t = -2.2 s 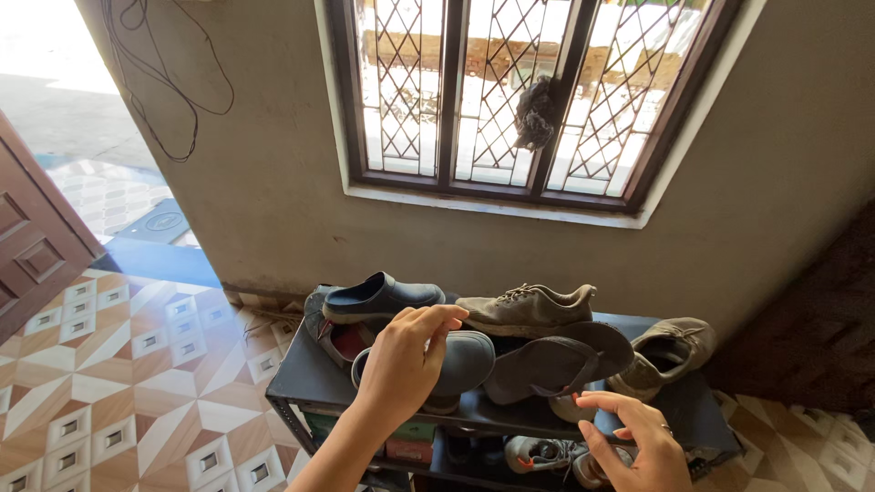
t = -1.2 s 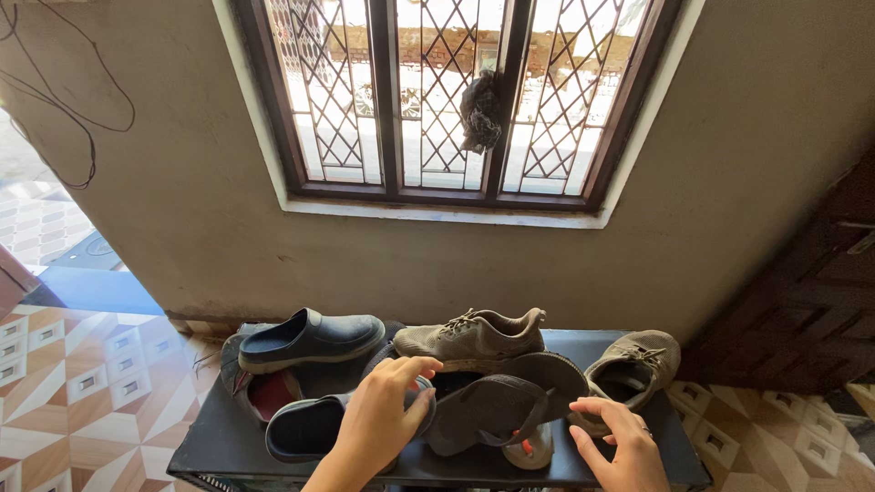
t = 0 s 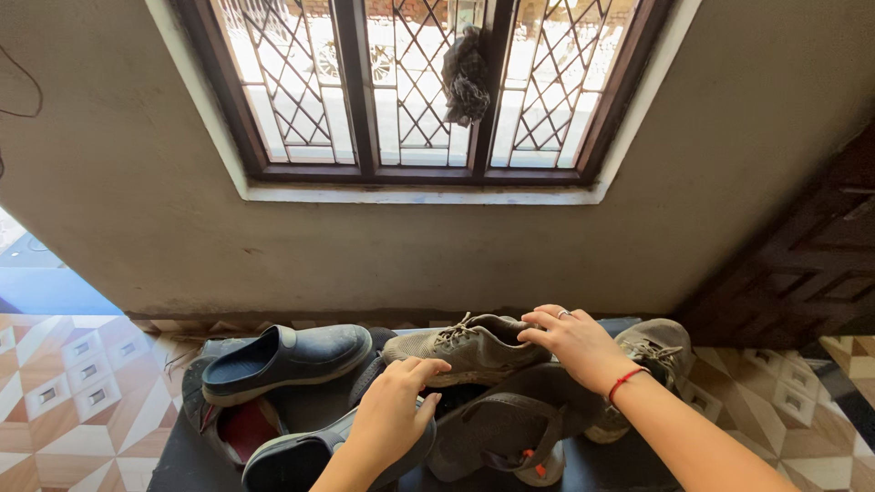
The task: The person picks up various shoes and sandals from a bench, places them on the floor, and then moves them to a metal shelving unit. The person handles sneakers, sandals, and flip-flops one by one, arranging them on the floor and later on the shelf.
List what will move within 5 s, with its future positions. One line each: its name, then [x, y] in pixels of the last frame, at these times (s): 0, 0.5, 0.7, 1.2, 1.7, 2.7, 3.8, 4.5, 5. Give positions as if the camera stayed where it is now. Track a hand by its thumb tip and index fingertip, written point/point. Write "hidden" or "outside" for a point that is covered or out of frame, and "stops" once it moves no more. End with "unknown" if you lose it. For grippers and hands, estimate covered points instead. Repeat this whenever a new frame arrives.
olive-grey lace-up sneaker: [468, 350] [468, 347] [471, 348] [473, 350] [482, 336] [574, 330] outside outside outside
left hand: [440, 398]/[446, 368] [444, 420]/[455, 372] [446, 424]/[455, 378] [441, 433]/[449, 386] [446, 437]/[453, 371] [499, 460]/[532, 396] outside outside outside
right hand: [562, 347]/[521, 336] [550, 339]/[527, 337] [556, 346]/[530, 340] [553, 342]/[536, 340] [552, 331]/[537, 322] [665, 362]/[656, 348] outside outside outside

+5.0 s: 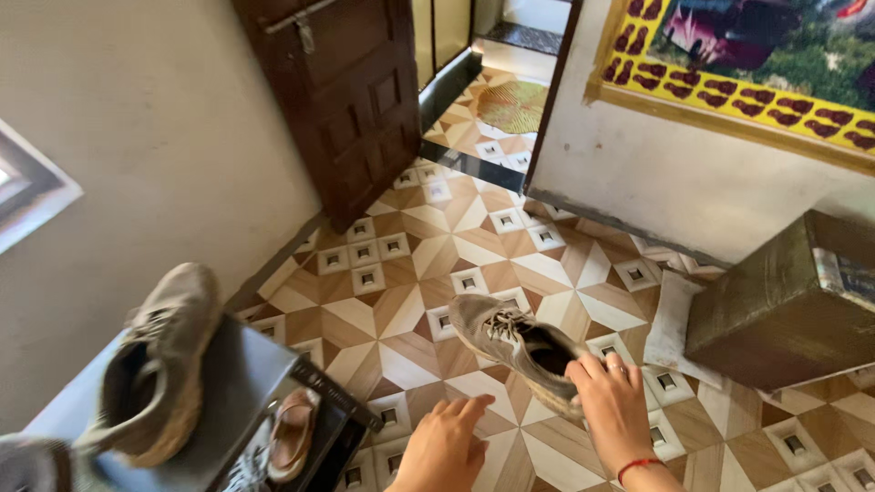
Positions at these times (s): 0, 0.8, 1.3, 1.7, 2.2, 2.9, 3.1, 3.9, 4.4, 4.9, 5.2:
olive-grey lace-up sneaker: [525, 350] [576, 401] [583, 428] [596, 449] [631, 460] [620, 474] stops
left hand: [480, 452]/[488, 403] [507, 465]/[517, 431] [504, 490]/[513, 457] outside/[522, 474] outside/[535, 490] outside outside/[564, 480] [559, 457]/[574, 424] [529, 427]/[538, 392] [451, 350]/[458, 324] [303, 342]/[308, 312]
right hand: [583, 396]/[570, 376] [593, 453]/[599, 434] [590, 476]/[600, 459] [596, 488]/[610, 481] outside outside outside outside [633, 451]/[637, 429] [568, 382]/[568, 356] [478, 343]/[480, 317]

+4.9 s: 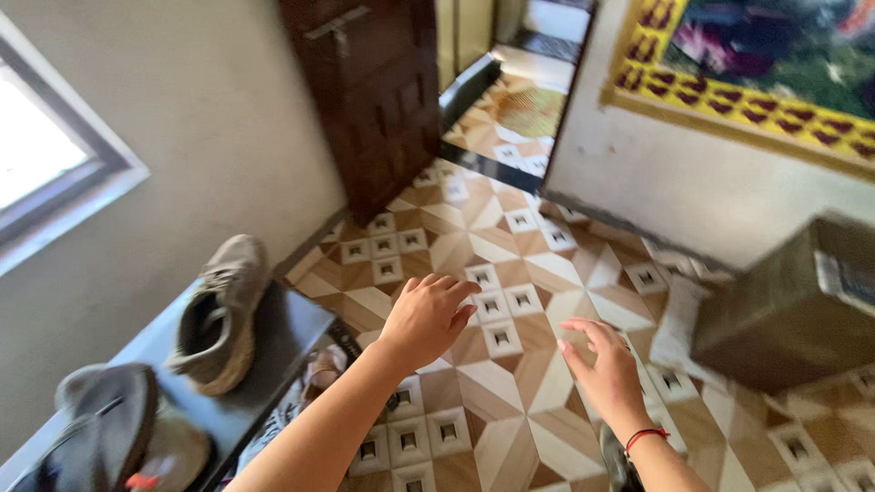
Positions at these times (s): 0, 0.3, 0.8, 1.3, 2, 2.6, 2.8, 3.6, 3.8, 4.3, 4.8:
olive-grey lace-up sneaker: [219, 314] [219, 314] [219, 314] [219, 314] [210, 296] [225, 293] [215, 292] [329, 273] [370, 280] [500, 314] [648, 418]
left hand: [470, 309]/[477, 291] [363, 292]/[366, 272] [185, 308]/[190, 280] [119, 329]/[126, 312] [173, 375]/[183, 344] [187, 356]/[195, 355] [213, 363]/[204, 347] [307, 341]/[305, 338] [356, 351]/[348, 343] [481, 370]/[485, 353] [598, 439]/[627, 406]
right hand: [563, 344]/[565, 325] [492, 307]/[495, 288] [356, 311]/[356, 288] [229, 320]/[231, 297] [198, 329]/[197, 303] [199, 350]/[188, 312] [199, 357]/[181, 311] [316, 363]/[313, 311] [361, 365]/[362, 323] [492, 391]/[501, 346] [617, 453]/[633, 418]

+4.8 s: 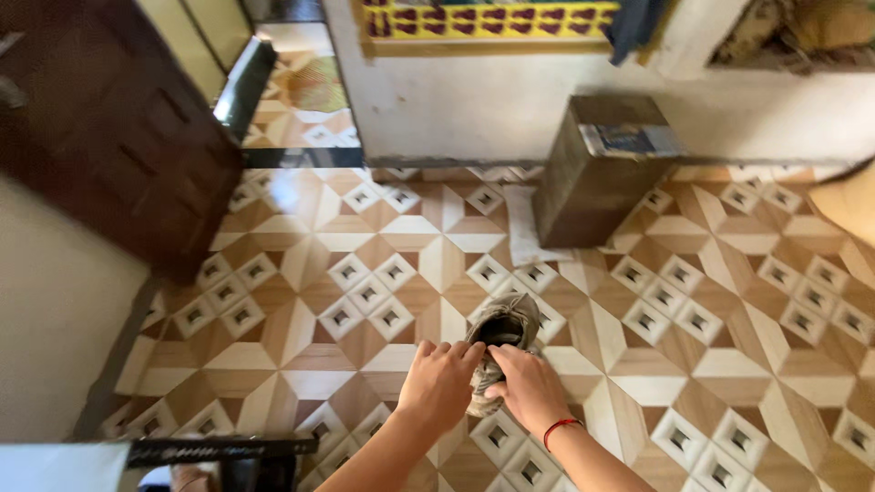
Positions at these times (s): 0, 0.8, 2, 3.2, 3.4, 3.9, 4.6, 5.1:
olive-grey lace-up sneaker: [500, 342] [621, 364] [647, 428] [651, 421] stops
left hand: [466, 390]/[477, 346] [565, 407]/[601, 368] [595, 415]/[615, 395] [602, 330]/[624, 276] [566, 319]/[585, 259] [392, 329]/[392, 268] outside outside
right hand: [488, 389]/[488, 349] [616, 407]/[612, 372] [664, 461]/[669, 429] [633, 317]/[641, 296] [591, 302]/[597, 281] [442, 312]/[448, 290] outside/[96, 451] outside

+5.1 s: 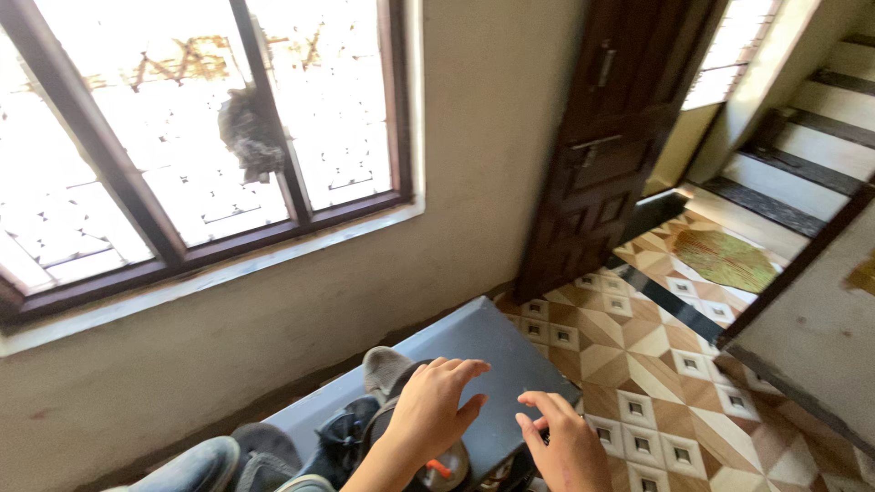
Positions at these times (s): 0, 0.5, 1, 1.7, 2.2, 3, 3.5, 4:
black flip-flop: [390, 410] [390, 410] [404, 419] [445, 413] [572, 426] outside outside outside
left hand: [484, 399]/[486, 367] [394, 416]/[395, 395] [382, 416]/[375, 416] [426, 387]/[421, 385] [565, 393]/[549, 393] outside outside outside
right hand: [519, 421]/[522, 396] [445, 424]/[433, 396] [431, 423]/[446, 412] [465, 426]/[476, 407] [599, 439]/[615, 417] outside outside outside

